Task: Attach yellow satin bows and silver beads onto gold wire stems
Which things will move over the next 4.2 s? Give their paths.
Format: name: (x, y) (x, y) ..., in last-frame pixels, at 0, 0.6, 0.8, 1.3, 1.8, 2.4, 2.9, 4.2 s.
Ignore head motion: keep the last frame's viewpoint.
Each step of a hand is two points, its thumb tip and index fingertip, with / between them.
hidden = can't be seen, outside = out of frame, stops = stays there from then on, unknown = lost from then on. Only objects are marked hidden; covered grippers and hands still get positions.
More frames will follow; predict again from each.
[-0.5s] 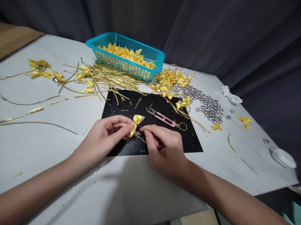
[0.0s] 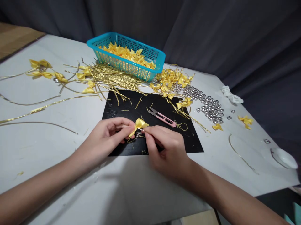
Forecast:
sewing needle with gold thread: (141, 129) (141, 130) (141, 129) (140, 131) (140, 131) hidden hidden (150, 113)
left hand: (139, 127)/(138, 133) (139, 127)/(137, 133) (139, 127)/(137, 133) (136, 129)/(135, 132) (133, 130)/(134, 131) (131, 135)/(138, 130) (127, 142)/(141, 143) (135, 123)/(134, 124)
right hand: (148, 135)/(141, 139) (148, 135)/(141, 139) (149, 135)/(141, 139) (146, 138)/(140, 141) (146, 137)/(139, 140) (148, 138)/(140, 141) (149, 139)/(140, 144) (158, 128)/(151, 118)

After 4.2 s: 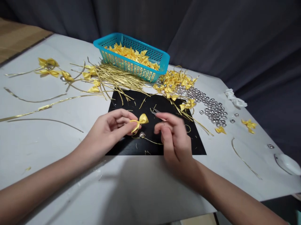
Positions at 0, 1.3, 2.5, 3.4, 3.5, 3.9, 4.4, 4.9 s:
yellow satin bow with silver bead: (140, 122) (143, 131) (145, 131) (143, 129) (143, 129) (143, 134) (146, 131) (145, 129)
sewing needle with gold thread: (155, 114) hidden (154, 134) (146, 131) (146, 131) hidden hidden hidden
left hand: (140, 124)/(139, 124) (146, 130)/(145, 135) (146, 132)/(150, 130) (144, 131)/(148, 128) (143, 131)/(148, 128) (145, 134)/(147, 135) (140, 141)/(145, 128) (138, 136)/(138, 135)
right hand: (163, 129)/(156, 119) (152, 137)/(145, 136) (149, 133)/(151, 134) (154, 140)/(147, 143) (154, 140)/(147, 144) (153, 143)/(147, 148) (149, 141)/(141, 144) (148, 139)/(139, 139)

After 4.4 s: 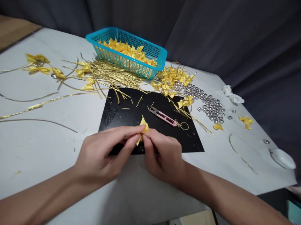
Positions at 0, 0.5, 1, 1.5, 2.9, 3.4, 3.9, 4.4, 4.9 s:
left hand: (136, 140)/(141, 126) (134, 135)/(134, 134) (135, 136)/(134, 133) (136, 131)/(135, 131) (141, 126)/(138, 134) (137, 132)/(138, 134) (126, 140)/(138, 144) (133, 146)/(144, 145) (132, 134)/(137, 140)
right hand: (146, 140)/(138, 143) (145, 138)/(136, 138) (147, 139)/(137, 142) (143, 134)/(136, 136) (149, 135)/(140, 132) (145, 140)/(143, 139) (148, 144)/(144, 144) (148, 144)/(146, 145) (144, 136)/(149, 146)

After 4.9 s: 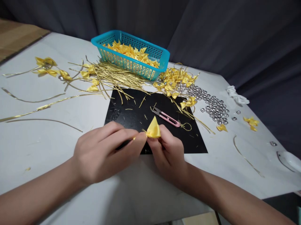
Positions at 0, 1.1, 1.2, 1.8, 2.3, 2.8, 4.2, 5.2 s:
yellow satin bow with silver bead: (152, 131) (152, 132) (151, 132) (152, 132) (147, 127) (145, 129) (149, 135) (151, 134)
sewing needle with gold thread: hidden hidden hidden hidden hidden (152, 122) hidden (145, 118)
left hand: (137, 134)/(141, 140) (136, 141)/(145, 144) (138, 137)/(145, 140) (132, 141)/(142, 139) (134, 132)/(139, 130) (137, 132)/(140, 134) (139, 135)/(143, 134) (140, 134)/(142, 135)
right hand: (147, 137)/(153, 146) (151, 143)/(149, 154) (149, 142)/(146, 153) (148, 140)/(149, 154) (146, 140)/(141, 149) (153, 127)/(149, 126) (148, 130)/(148, 136) (160, 118)/(151, 121)

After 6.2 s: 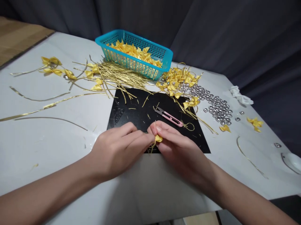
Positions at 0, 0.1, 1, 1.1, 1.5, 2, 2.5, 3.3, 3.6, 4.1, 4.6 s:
yellow satin bow with silver bead: (158, 139) (159, 141) (186, 133) (182, 127) (166, 116) (163, 120) (168, 127) (171, 123) (173, 124) (169, 123) (160, 114)
sewing needle with gold thread: (156, 124) (156, 126) (169, 109) (171, 107) (177, 100) (168, 110) (177, 102) (248, 77) outside hidden (189, 107)
left hand: (145, 135)/(147, 141) (147, 137)/(149, 143) (171, 132)/(180, 133) (169, 127)/(176, 129) (155, 119)/(157, 118) (161, 124)/(164, 120) (159, 128)/(167, 131) (157, 129)/(168, 127) (160, 132)/(171, 130) (160, 130)/(164, 130) (158, 119)/(152, 118)
right hand: (156, 127)/(160, 135) (156, 129)/(161, 137) (182, 117)/(187, 124) unknown

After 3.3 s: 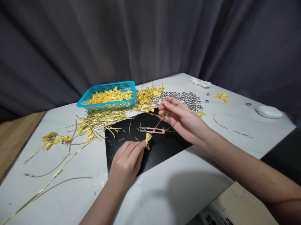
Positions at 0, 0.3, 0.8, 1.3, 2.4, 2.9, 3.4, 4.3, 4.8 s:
yellow satin bow with silver bead: (148, 139) (150, 140) (149, 139) (138, 137) (138, 138) (139, 138) (145, 142) (141, 139) (141, 139)
sewing needle with gold thread: (164, 97) (178, 88) (213, 72) (146, 128) hidden (175, 98) (180, 95) hidden hidden
left hand: (142, 149)/(147, 144) (144, 150)/(151, 144) (144, 148)/(148, 146) (137, 142)/(134, 142) (138, 139)/(139, 140) (139, 139)/(139, 141) (143, 142)/(144, 144) (140, 141)/(141, 142) (141, 142)/(140, 143)
right hand: (163, 102)/(165, 103) (174, 93)/(177, 94) (199, 85)/(204, 85) (150, 122)/(154, 126) (141, 145)/(141, 148) (167, 102)/(170, 103) (169, 99)/(174, 102) (141, 144)/(147, 131) (140, 147)/(147, 132)

